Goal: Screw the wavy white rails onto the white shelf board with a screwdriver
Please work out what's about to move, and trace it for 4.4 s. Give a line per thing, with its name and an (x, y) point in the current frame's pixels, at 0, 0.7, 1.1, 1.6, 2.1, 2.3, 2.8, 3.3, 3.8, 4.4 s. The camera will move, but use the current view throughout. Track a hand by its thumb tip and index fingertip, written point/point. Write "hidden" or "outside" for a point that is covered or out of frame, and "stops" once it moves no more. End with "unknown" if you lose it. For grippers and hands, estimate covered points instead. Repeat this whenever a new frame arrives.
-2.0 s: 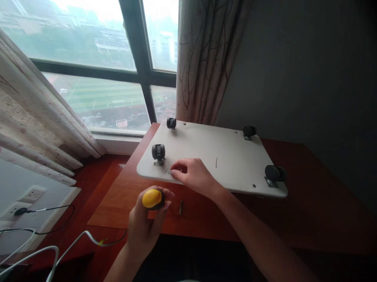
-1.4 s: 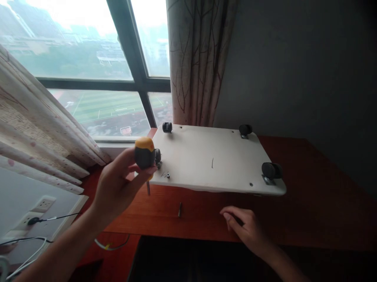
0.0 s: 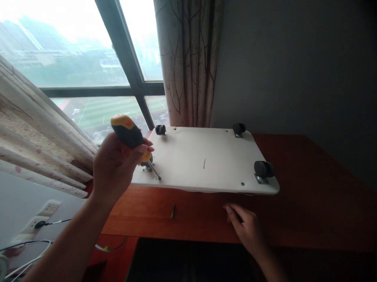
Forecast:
left hand: (147, 146)/(139, 137) (139, 146)/(131, 133) (126, 139)/(131, 130) (127, 139)/(129, 123) (115, 136)/(128, 124) (125, 141)/(133, 131) (126, 141)/(125, 122) (132, 141)/(119, 117) (132, 137)/(118, 121) (139, 134)/(121, 121)
right hand: (228, 209)/(223, 211) (260, 194)/(248, 199) stops

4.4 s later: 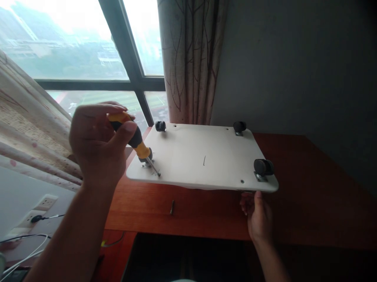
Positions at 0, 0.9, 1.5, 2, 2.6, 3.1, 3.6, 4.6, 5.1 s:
left hand: (139, 127)/(120, 113) (125, 126)/(117, 110) (143, 132)/(122, 111) (131, 127)/(121, 107) (117, 130)/(116, 108) (121, 127)/(121, 110) (120, 128)/(125, 113) (116, 132)/(129, 120) (119, 140)/(122, 123)

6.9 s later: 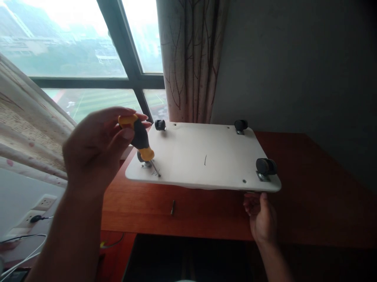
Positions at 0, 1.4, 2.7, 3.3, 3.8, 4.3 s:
left hand: (139, 134)/(131, 114) (142, 127)/(128, 109) (143, 132)/(132, 109) (121, 142)/(122, 124) (152, 137)/(135, 104) (140, 141)/(136, 112)
right hand: (263, 194)/(247, 196) (263, 193)/(248, 196) (262, 194)/(247, 197) (265, 194)/(247, 197) (227, 202)/(223, 203) (173, 223)/(170, 215)

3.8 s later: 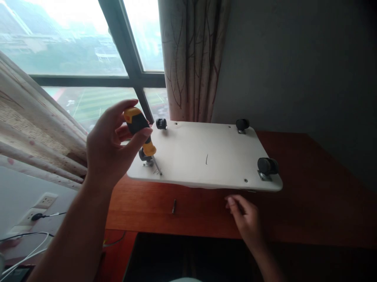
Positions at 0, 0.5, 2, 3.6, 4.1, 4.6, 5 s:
yellow and black screwdriver: (144, 139) (139, 142) (135, 106) (168, 88) (168, 90) (169, 91) (171, 92)
dark metal screw: (174, 207) (171, 203) (173, 156) (176, 120) stops
left hand: (154, 135)/(138, 102) (143, 139)/(139, 110) (139, 98)/(124, 71) (169, 79)/(164, 65) (168, 81)/(165, 67) (173, 84)/(168, 70) (170, 86)/(173, 72)
right hand: (229, 200)/(224, 201) (174, 221)/(171, 213) (186, 154)/(184, 155) (296, 185)/(287, 184) (293, 188)/(282, 180) (287, 185)/(279, 179) (289, 184)/(279, 178)

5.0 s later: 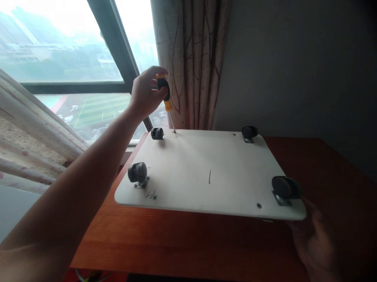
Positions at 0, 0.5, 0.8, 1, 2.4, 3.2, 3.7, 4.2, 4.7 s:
left hand: (166, 92)/(169, 76) (171, 84)/(169, 78) (171, 83)/(172, 74) (173, 83)/(174, 78) (174, 85)/(165, 82) (175, 85)/(164, 87) (175, 87)/(159, 91) (175, 92)/(164, 90) (166, 93)/(164, 86)
right hand: (314, 209)/(298, 199) (311, 206)/(295, 198) (311, 205)/(293, 199) (311, 205)/(293, 200) (304, 204)/(292, 205) (299, 206)/(295, 213) (294, 209)/(294, 215) (296, 208)/(295, 215) (291, 211)/(290, 212)

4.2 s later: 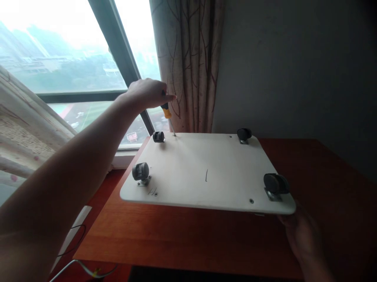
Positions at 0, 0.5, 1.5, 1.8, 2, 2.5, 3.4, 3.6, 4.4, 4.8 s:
left hand: (174, 99)/(165, 98) (166, 100)/(164, 94) (173, 101)/(173, 91) (178, 98)/(166, 95) (172, 102)/(172, 92) (171, 104)/(172, 90) (173, 101)/(163, 90) unknown
right hand: (288, 205)/(288, 211) (283, 207)/(284, 208) (282, 205)/(284, 210) (281, 205)/(283, 207) (281, 204)/(282, 208) (280, 204)/(279, 202) (279, 205)/(279, 207) stops

